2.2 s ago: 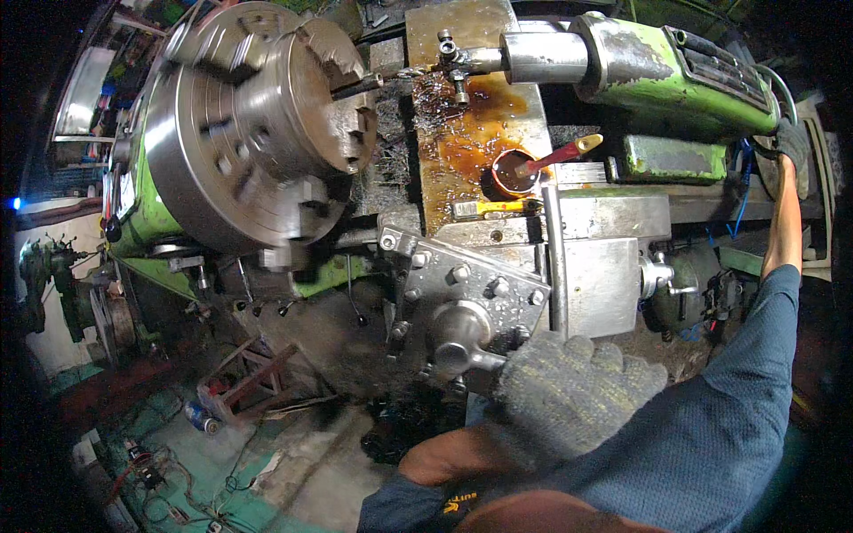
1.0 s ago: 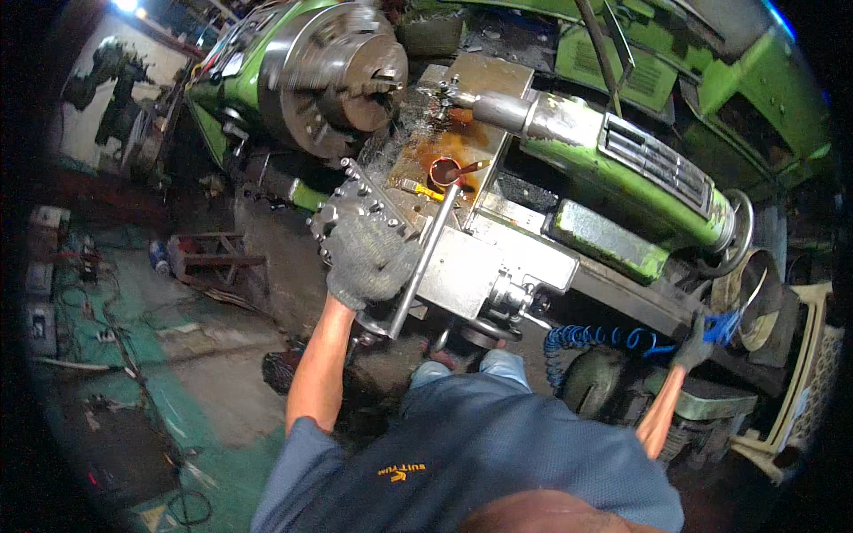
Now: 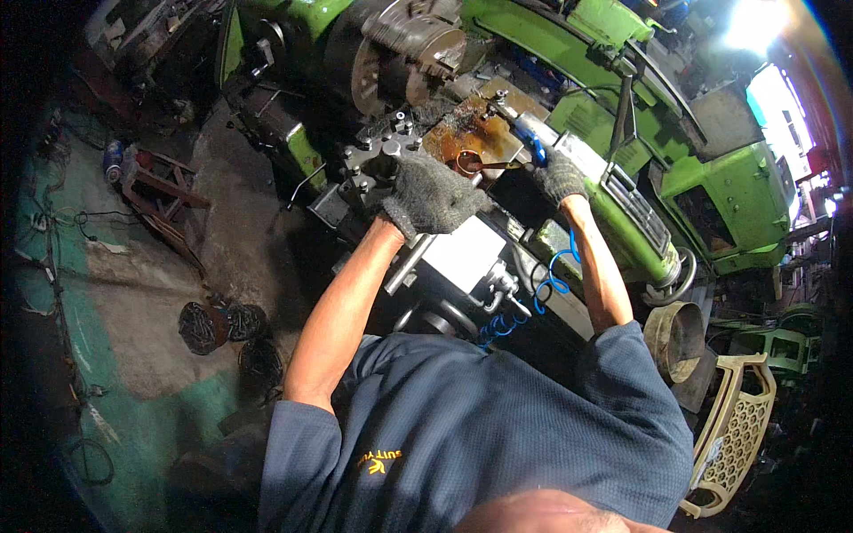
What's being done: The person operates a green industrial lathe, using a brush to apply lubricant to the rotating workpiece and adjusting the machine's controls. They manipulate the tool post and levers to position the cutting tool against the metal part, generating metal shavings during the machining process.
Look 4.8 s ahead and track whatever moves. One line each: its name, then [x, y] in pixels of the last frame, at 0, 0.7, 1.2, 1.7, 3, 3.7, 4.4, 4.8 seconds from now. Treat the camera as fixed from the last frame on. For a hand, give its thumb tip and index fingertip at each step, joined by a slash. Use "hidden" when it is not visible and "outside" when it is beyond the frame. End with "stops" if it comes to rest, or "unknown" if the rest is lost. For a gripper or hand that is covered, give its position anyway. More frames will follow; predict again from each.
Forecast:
blue air blow gun: [530, 144] [525, 136] [503, 105] [497, 101] [635, 358] [641, 375] [634, 331] hidden
thin bent control lever with black knob: [304, 184] [304, 184] [304, 184] [304, 184] hidden hidden hidden [310, 167]
left hand: [481, 203]/[460, 201] [475, 200]/[456, 199] [480, 200]/[452, 202] [472, 200]/[449, 200] [444, 187]/[442, 184] [416, 171]/[416, 166] [433, 204]/[434, 194] [307, 189]/[301, 177]
right hand: [529, 166]/[539, 151] [526, 159]/[535, 142] [506, 135]/[516, 127] [496, 128]/[504, 135] [617, 367]/[626, 371] [627, 364]/[625, 368] [622, 320]/[632, 317] [599, 365]/[615, 369]

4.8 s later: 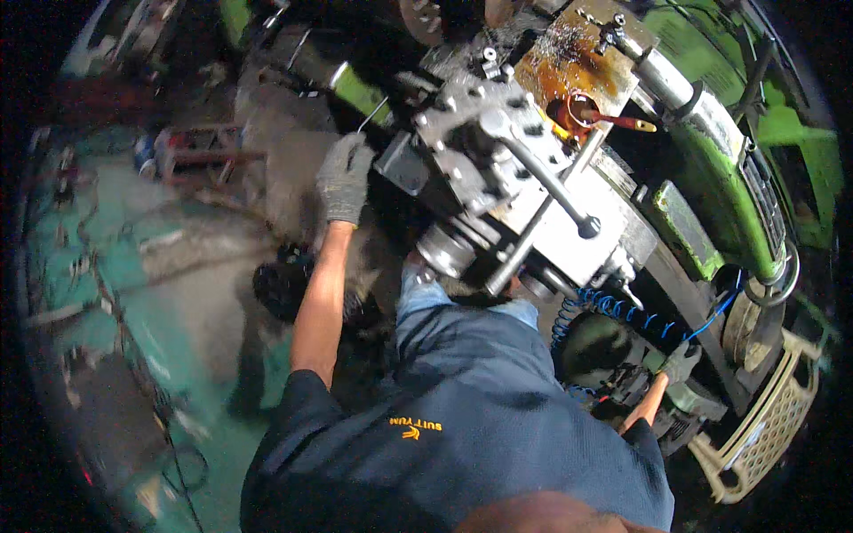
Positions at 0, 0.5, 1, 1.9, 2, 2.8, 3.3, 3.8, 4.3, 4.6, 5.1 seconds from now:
T-handle chuck key: hidden hidden hidden hidden hidden hidden hidden [268, 9] hidden outside outside
large steel lathe chuck: [446, 16] [446, 16] [446, 16] [446, 16] [446, 16] outside outside outside outside outside outside
thin bent control lever with black knob: [369, 117] [375, 136] [368, 119] [358, 121] stops
left hand: [371, 155]/[361, 140] [369, 158]/[369, 158] [363, 137]/[358, 144] outside outside [308, 39]/[311, 23] [318, 47]/[319, 40] [281, 5]/[280, 6] unknown
right hand: [686, 338]/[699, 345] [482, 404]/[497, 409] [454, 359]/[469, 361] [468, 92]/[516, 82] [457, 45]/[507, 29] outside [382, 28]/[395, 16] outside outside outside [343, 40]/[375, 6]

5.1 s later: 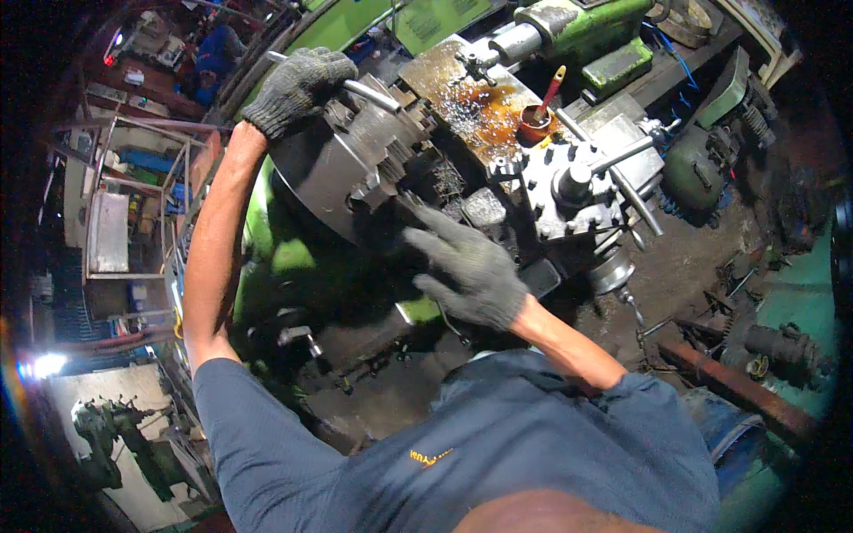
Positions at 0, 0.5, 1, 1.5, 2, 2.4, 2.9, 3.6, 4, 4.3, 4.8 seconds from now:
T-handle chuck key: [340, 83] [319, 76] [321, 71] [340, 54] [336, 51] [331, 49] [321, 42] [326, 59] [312, 75] [308, 94] [303, 95]
long steel pipe: [612, 171] [597, 160] [679, 170] [533, 150] [500, 106] [504, 48] [469, 2] outside [617, 109] [637, 174] [606, 174]
left hand: [322, 88]/[343, 65] [322, 70]/[326, 43] [331, 61]/[334, 43] [350, 47]/[354, 39] [358, 46]/[358, 40] [353, 43]/[356, 39] [336, 39]/[331, 35] [324, 67]/[318, 70] [323, 73]/[299, 75] [313, 138]/[294, 126] [325, 63]/[322, 64]
right hand: [430, 280]/[420, 237] [618, 205]/[632, 189] [698, 228]/[701, 222] [597, 216]/[605, 207] [567, 164]/[578, 157] [581, 76]/[609, 69] [568, 6]/[574, 2] outside [657, 149]/[661, 144] [652, 217]/[660, 218] [627, 212]/[629, 208]

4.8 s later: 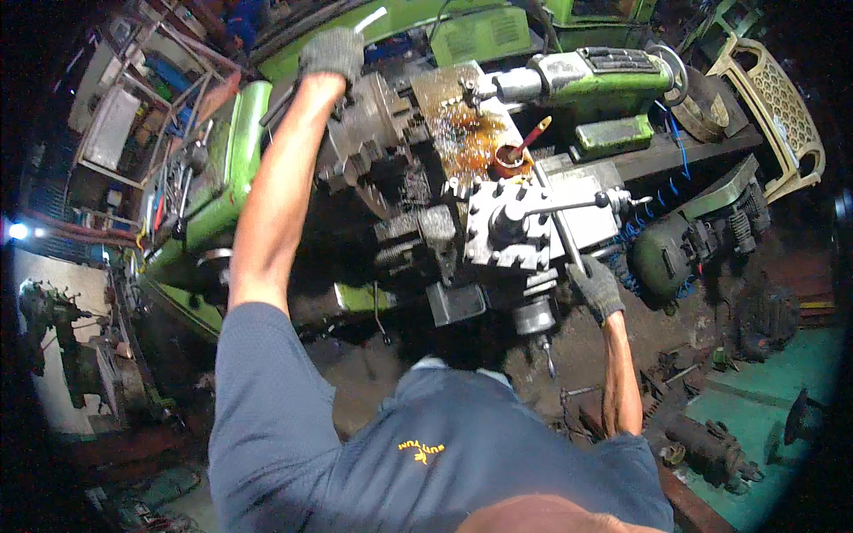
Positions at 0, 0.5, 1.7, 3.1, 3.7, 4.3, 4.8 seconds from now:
T-handle chuck key: [327, 67] [337, 60] [371, 60] [344, 69] [303, 89] stops
small steel sleeve workpiece: [410, 97] [410, 97] [418, 106] [656, 271] [741, 130] [622, 56] hidden
left hand: [355, 47]/[353, 46] [353, 56]/[364, 41] [363, 70]/[371, 47] [355, 69]/[351, 52] [317, 69]/[318, 62] [325, 69]/[323, 60] [307, 75]/[310, 65]
right hand: [572, 268]/[578, 266] [619, 249]/[626, 242] [442, 113]/[442, 102] [650, 276]/[646, 285] [734, 135]/[725, 147] [619, 65]/[619, 51] [602, 59]/[595, 45]

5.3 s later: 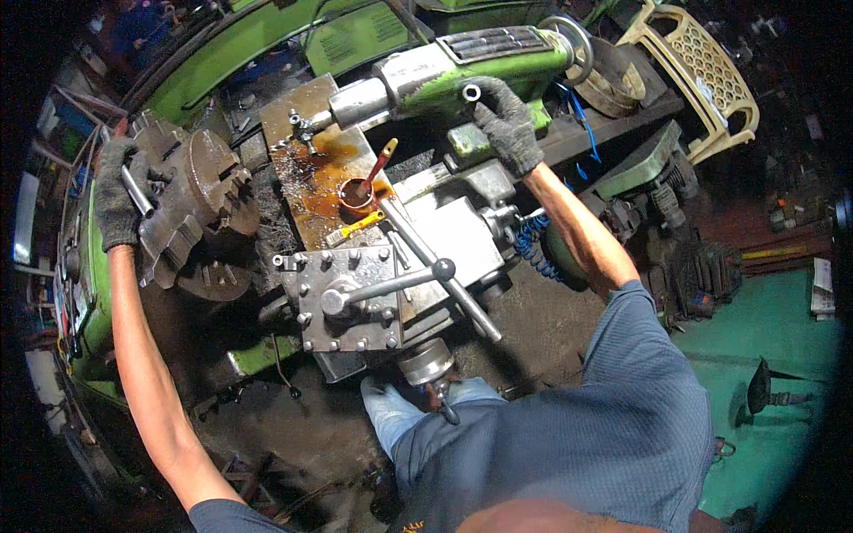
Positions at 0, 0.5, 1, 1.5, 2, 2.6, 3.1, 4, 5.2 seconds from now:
T-handle chuck key: [131, 184] [129, 183] [122, 188] [122, 189] [118, 188] [118, 187] [125, 181] [140, 175] [155, 158]
small steel sleeve workpiece: [472, 95] [478, 158] [497, 185] [497, 191] [503, 214] [498, 226] [493, 217] [488, 212] hidden
left hand: [139, 157]/[137, 147] [135, 156]/[129, 144] [132, 156]/[130, 146] [134, 156]/[132, 147] [132, 156]/[131, 148] [128, 155]/[124, 142] [134, 152]/[133, 141] [138, 152]/[141, 134] [147, 157]/[141, 130]
right hand: [471, 105]/[469, 85] [482, 160]/[475, 145] [510, 182]/[491, 177] [506, 188]/[492, 186] [493, 221]/[499, 201] [482, 238]/[496, 212] [514, 208]/[494, 202] [507, 207]/[484, 197] [276, 154]/[272, 148]

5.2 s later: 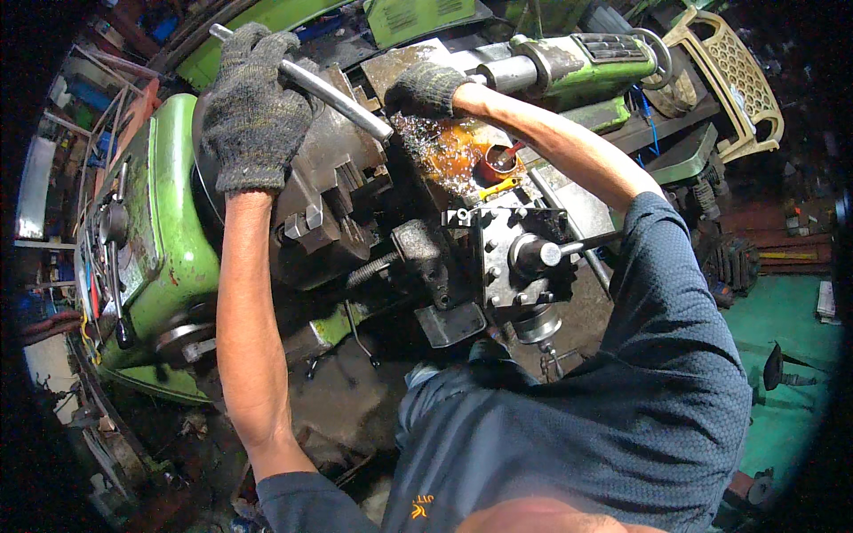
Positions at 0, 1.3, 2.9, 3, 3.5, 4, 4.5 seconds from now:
T-handle chuck key: [301, 80] [283, 91] [265, 62] [278, 51] [296, 55] [302, 66] [292, 80]
long steel pipe: [569, 229] [569, 229] [569, 229] [569, 229] [569, 229] [569, 229] [575, 190]
small steel sleeve workpiece: hidden [376, 114] [379, 113] [382, 113] [392, 114] [415, 134] [415, 134]
left hand: [285, 78]/[287, 40] [245, 41]/[226, 37] [236, 161]/[253, 134] [265, 74]/[276, 40] [423, 27]/[396, 18] [315, 75]/[295, 64] [302, 87]/[291, 72]
right hand: [399, 109]/[390, 103] [388, 128]/[380, 115] [388, 122]/[379, 111] [392, 119]/[382, 109] [387, 119]/[381, 108] [590, 182]/[592, 171] [604, 235]/[606, 235]

